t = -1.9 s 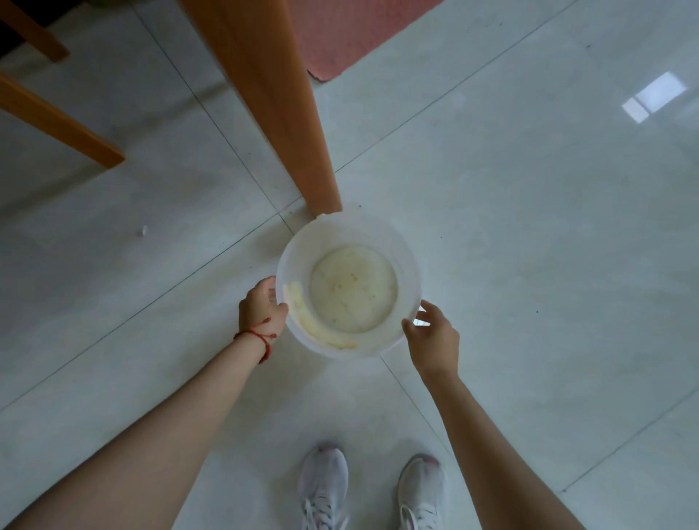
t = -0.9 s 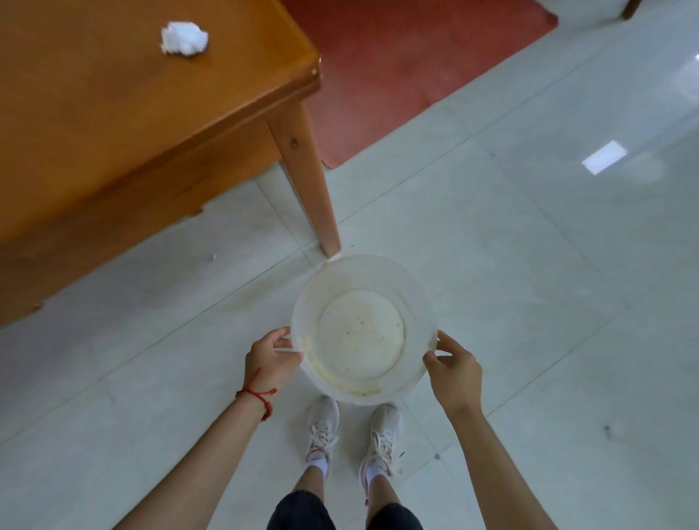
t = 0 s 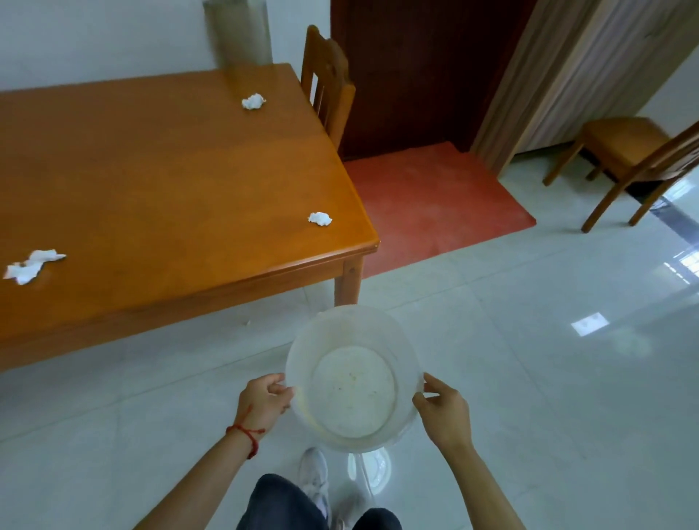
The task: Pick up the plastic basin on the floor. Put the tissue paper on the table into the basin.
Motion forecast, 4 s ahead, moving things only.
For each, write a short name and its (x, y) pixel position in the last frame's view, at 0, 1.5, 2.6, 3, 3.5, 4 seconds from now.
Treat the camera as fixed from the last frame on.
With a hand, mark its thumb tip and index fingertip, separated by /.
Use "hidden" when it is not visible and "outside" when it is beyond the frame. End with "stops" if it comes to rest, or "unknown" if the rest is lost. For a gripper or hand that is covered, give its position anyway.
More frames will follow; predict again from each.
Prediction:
translucent plastic basin: (354, 378) (349, 313) (348, 314) (362, 315) (418, 325) (508, 316)
small crumpled white tissue: (319, 219) (319, 219) (342, 253) (383, 152) stops
left hand: (293, 388)/(285, 373) (306, 347)/(308, 341) (309, 347)/(307, 340) (315, 344)/(317, 340) (364, 335)/(373, 327) (454, 313)/(449, 310)
right hand: (418, 396)/(417, 373) (391, 252)/(394, 245) (337, 252)/(329, 246) (392, 285)/(395, 264) (479, 330)/(473, 320) (575, 331)/(569, 322)

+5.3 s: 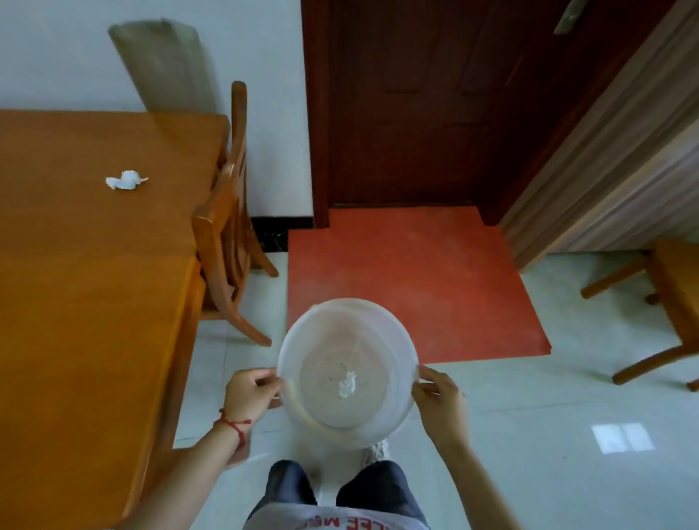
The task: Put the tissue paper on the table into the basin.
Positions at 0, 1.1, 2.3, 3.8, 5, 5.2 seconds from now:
translucent plastic basin: (347, 373) (327, 236) (309, 195) (296, 203) (293, 210) (293, 210)
crumpled white tissue: (127, 180) (127, 180) (127, 180) (127, 180) (147, 178) (156, 172)
left hand: (283, 381)/(287, 381) (283, 264)/(285, 262) (307, 232)/(301, 236) (324, 229)/(319, 238) (333, 226)/(328, 235) (332, 225)/(328, 235)
right hand: (417, 389)/(409, 368) (376, 219)/(363, 208) (322, 159)/(309, 160) (253, 120)/(233, 116) (150, 175)/(138, 184) (160, 172)/(148, 178)

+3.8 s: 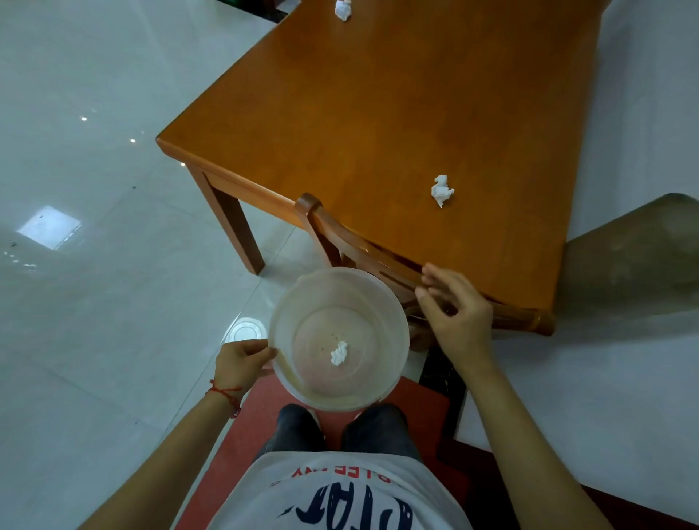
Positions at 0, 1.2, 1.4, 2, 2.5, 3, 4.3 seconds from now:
translucent plastic basin: (339, 339) (331, 331) (330, 330) (328, 332) (296, 352) (234, 386) outside
crumpled white tissue: (441, 191) (433, 205) (424, 205) (322, 308) (268, 44) stops
left hand: (274, 350)/(274, 342) (270, 362)/(268, 353) (271, 362)/(268, 353) (270, 365)/(270, 357) (240, 406)/(237, 396) (186, 464)/(187, 454) outside
right hand: (416, 290)/(423, 262) (435, 206)/(429, 196) (419, 206)/(417, 196) (326, 321)/(313, 283) (345, 319)/(338, 290) (284, 336)/(268, 318) (40, 201)/(38, 193)

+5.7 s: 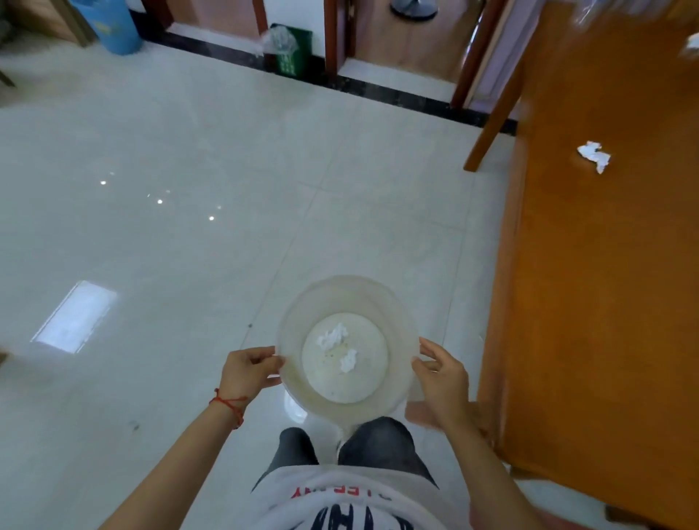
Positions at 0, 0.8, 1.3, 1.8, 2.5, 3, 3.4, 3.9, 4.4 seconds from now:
translucent plastic basin: (347, 351) (390, 161) (428, 112) (458, 95) (473, 106) (476, 126) stops
long twisted white tissue: (594, 156) (594, 156) (594, 156) (594, 156) (594, 156) (594, 156) (594, 156) (587, 149) (570, 116)
left hand: (282, 360)/(283, 351) (341, 156)/(342, 156) (388, 101)/(389, 103) (426, 77)/(426, 81) (458, 83)/(460, 90) (467, 99)/(471, 105) (466, 99)/(471, 101) (465, 102)/(469, 105) (467, 101)/(475, 99)
right hand: (414, 359)/(419, 337) (438, 174)/(442, 164) (469, 127)/(473, 120) (491, 115)/(497, 112) (481, 128)/(491, 130) (480, 152)/(489, 158) (560, 136)/(569, 150) (583, 142)/(601, 152) (567, 117)/(578, 117)

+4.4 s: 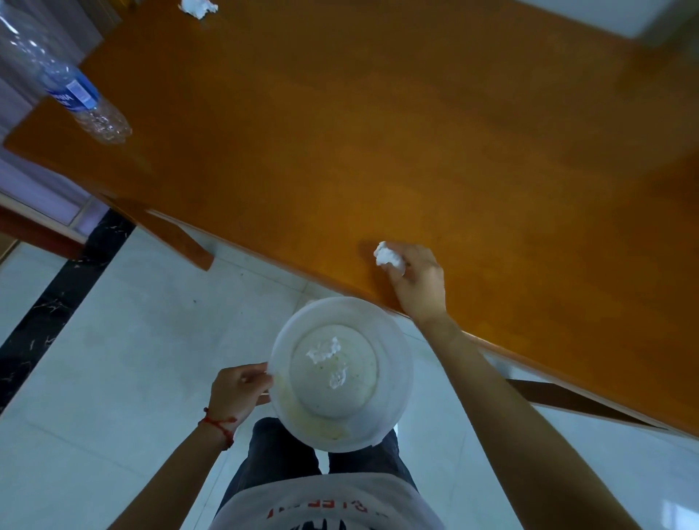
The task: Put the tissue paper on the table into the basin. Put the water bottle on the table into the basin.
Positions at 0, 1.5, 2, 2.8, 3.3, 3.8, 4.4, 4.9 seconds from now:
translucent plastic basin: (341, 374) (204, 409) (88, 437) outside outside outside (4, 248) (9, 238)
long twisted white tissue: (388, 257) (119, 290) stops
clear water bottle with blue label: (66, 81) (66, 81) (66, 81) (66, 81) (66, 81) (66, 81) (66, 81) (144, 99)
left hand: (275, 373)/(282, 365) (147, 484)/(146, 470) (30, 526)/(34, 514) outside outside outside outside outside
right hand: (387, 262)/(388, 246) (256, 348)/(253, 339) (138, 359)/(134, 345) outside outside (16, 265)/(28, 257) (12, 149)/(75, 136) outside/(49, 28)

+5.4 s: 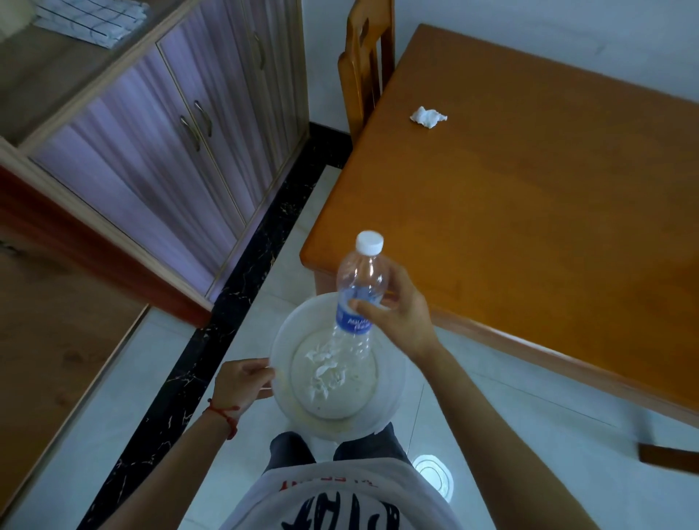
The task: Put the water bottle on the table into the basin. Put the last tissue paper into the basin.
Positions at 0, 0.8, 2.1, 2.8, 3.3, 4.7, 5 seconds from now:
translucent plastic basin: (337, 367) (295, 354) (233, 185) (282, 135) (296, 139) (303, 145) (302, 146)
clear water bottle with blue label: (357, 301) (306, 166) stops
crumpled white tissue: (428, 117) (428, 117) (428, 117) (428, 117) (428, 117) (417, 120) (338, 98)
left hand: (276, 372)/(282, 362) (225, 377)/(228, 368) (184, 180)/(189, 182) (245, 120)/(251, 123) (268, 114)/(274, 119) stops
right hand: (352, 305)/(372, 260) (327, 325)/(341, 289) (285, 188)/(289, 180) (320, 149)/(324, 146) (325, 157)/(333, 157) (415, 111)/(419, 118) (334, 91)/(339, 91)

